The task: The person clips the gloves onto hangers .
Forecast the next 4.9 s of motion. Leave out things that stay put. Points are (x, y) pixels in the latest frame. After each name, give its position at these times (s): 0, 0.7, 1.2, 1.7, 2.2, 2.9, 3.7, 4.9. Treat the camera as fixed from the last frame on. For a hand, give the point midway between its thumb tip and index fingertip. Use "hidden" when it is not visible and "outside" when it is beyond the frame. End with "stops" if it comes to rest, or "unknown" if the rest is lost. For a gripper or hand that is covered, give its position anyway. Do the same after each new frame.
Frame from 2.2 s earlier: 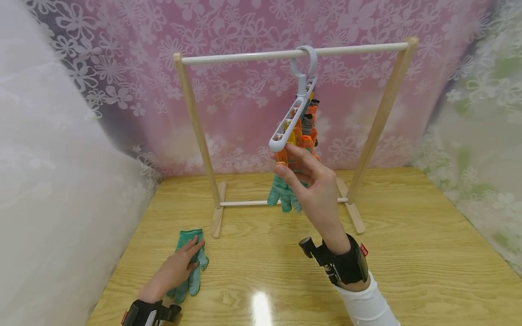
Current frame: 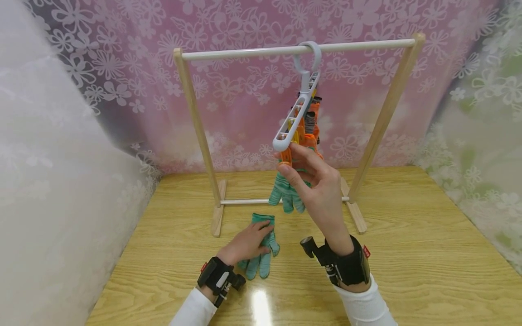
green knit glove: (261, 245) (260, 246) (260, 246) (263, 255) (262, 252) (269, 228) (273, 216) (277, 205)
left hand: (276, 237) (270, 215) (265, 221) (269, 223) (273, 224) (274, 210) (276, 197) (278, 181)

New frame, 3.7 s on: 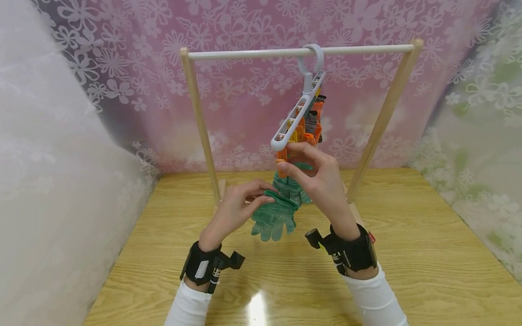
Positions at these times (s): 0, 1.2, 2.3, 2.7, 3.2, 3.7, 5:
green knit glove: (275, 214) (279, 203) (280, 200) (281, 201) (280, 199) (281, 198) (265, 186)
left hand: (278, 195) (280, 180) (279, 174) (279, 173) (279, 170) (278, 169) (257, 160)
right hand: (285, 158) (284, 154) (285, 153) (286, 153) (287, 152) (286, 153) (276, 163)

